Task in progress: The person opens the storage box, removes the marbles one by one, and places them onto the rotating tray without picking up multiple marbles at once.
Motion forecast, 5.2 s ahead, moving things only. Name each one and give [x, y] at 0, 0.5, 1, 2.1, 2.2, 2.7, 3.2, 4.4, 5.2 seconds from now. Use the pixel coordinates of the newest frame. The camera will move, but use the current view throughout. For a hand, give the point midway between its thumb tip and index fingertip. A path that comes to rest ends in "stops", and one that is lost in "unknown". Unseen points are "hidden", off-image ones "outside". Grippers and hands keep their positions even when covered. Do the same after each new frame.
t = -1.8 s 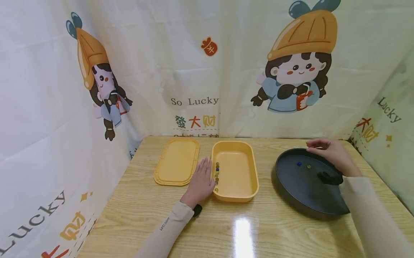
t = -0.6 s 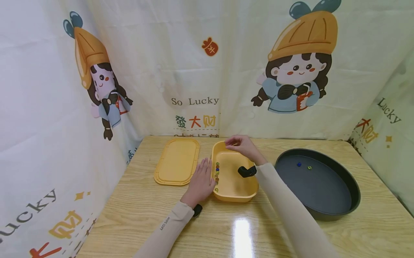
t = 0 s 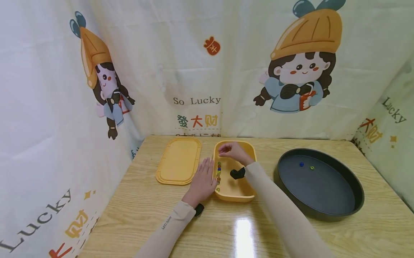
green glass marble: [219, 166] [219, 166] [219, 166] [219, 161] [219, 159] [224, 153] [237, 155] [294, 159] [297, 170]
right hand: [218, 154] [218, 161] [219, 163] [218, 161] [218, 160] [223, 155] [237, 157] [295, 160] [298, 171]

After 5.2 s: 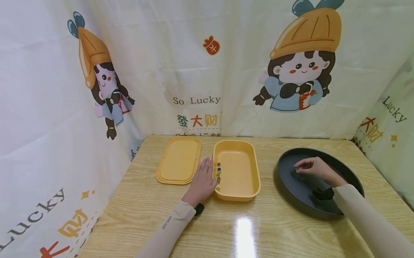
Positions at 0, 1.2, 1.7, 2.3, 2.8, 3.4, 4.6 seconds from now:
right hand: [298, 171] [297, 175] [296, 159] [266, 145] [237, 146] [221, 155] [218, 165]

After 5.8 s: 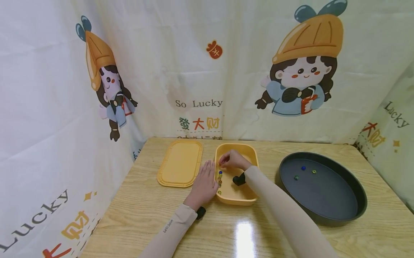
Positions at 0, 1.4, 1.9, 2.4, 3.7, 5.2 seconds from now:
red glass marble: [221, 165] [263, 157] [292, 161] [311, 174] [317, 180] [300, 168]
right hand: [220, 167] [264, 159] [294, 163] [313, 175] [321, 179] [225, 162]

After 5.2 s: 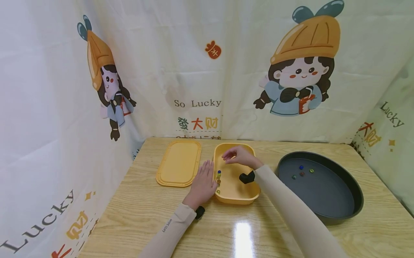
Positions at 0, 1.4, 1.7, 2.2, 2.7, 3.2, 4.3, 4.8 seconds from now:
blue glass marble: [219, 172] [219, 171] [219, 170] [221, 163] [237, 159] [266, 157] [317, 173] [318, 178]
right hand: [224, 162] [219, 174] [219, 172] [220, 165] [236, 162] [265, 158] [317, 176] [320, 182]

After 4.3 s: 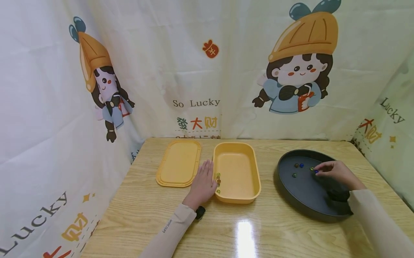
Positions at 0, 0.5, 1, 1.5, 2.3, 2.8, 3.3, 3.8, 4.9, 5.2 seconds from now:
right hand: [317, 175] [320, 180] [321, 179] [306, 161] [242, 157] [224, 164] [219, 172] [218, 175] [218, 173] [219, 169]

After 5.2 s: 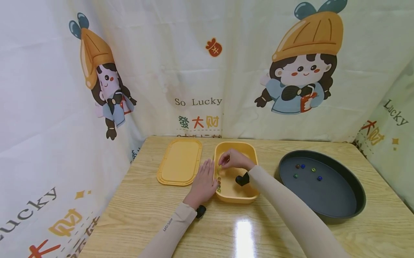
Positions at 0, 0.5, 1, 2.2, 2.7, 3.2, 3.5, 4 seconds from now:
yellow glass marble: [221, 167] [236, 159] [266, 155] [321, 165] [325, 168] [325, 172] stops
right hand: [221, 168] [236, 161] [266, 158] [323, 166] [327, 169] [327, 175] stops

